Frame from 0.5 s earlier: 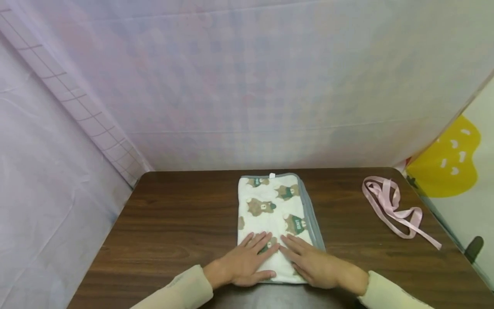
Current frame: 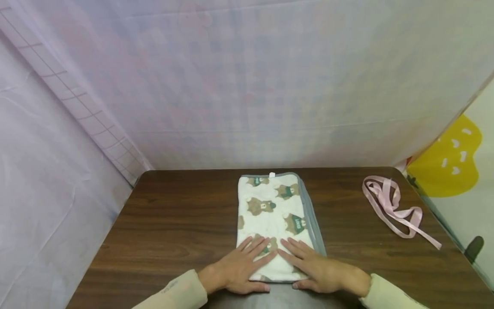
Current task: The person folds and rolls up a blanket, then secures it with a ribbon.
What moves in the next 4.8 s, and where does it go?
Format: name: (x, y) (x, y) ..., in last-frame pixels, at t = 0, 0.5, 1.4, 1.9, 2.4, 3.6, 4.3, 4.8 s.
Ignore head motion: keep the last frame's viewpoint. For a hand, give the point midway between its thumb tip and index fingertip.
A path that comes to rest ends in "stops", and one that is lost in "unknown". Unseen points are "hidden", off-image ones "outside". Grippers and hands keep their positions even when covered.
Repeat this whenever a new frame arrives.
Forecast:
left hand: (280, 265) (277, 259) (264, 255) (262, 245) (256, 217) (250, 212) (278, 236) unknown
right hand: (291, 264) (294, 256) (304, 256) (305, 253) (306, 233) (308, 221) (309, 220) (296, 233)

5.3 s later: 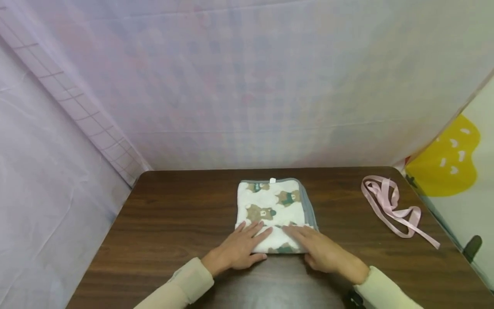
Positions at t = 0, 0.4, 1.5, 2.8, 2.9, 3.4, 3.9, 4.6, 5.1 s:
left hand: (276, 239) (266, 237) (256, 223) (250, 205) (250, 204) (265, 212) (266, 220) (263, 223) (262, 225)
right hand: (302, 238) (300, 229) (308, 231) (311, 212) (311, 211) (312, 210) (306, 211) (297, 223) (295, 224)

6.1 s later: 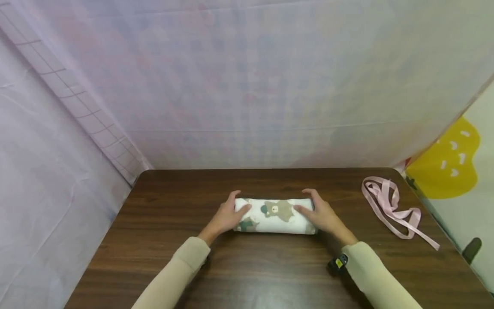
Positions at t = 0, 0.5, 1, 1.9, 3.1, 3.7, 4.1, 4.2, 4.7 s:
white bear-print blanket: (276, 215) (276, 215) (274, 216) (274, 215) (273, 191) stops
left hand: (252, 196) (262, 196) (274, 206) (276, 211) (267, 189) (267, 194) stops
right hand: (305, 197) (304, 196) (303, 197) (291, 216) (290, 187) (290, 193) (324, 182) (337, 181) unknown

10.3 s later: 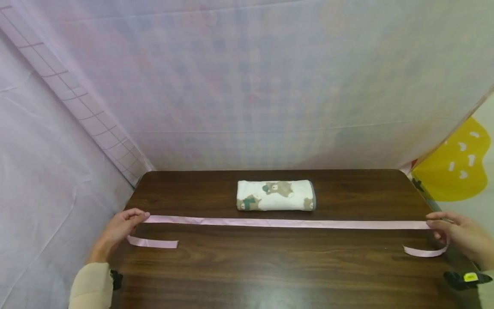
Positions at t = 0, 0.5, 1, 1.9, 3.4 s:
left hand: (159, 216) (162, 222) (162, 221) (197, 200) unknown
right hand: (426, 219) (422, 223) (423, 222) (378, 213) unknown

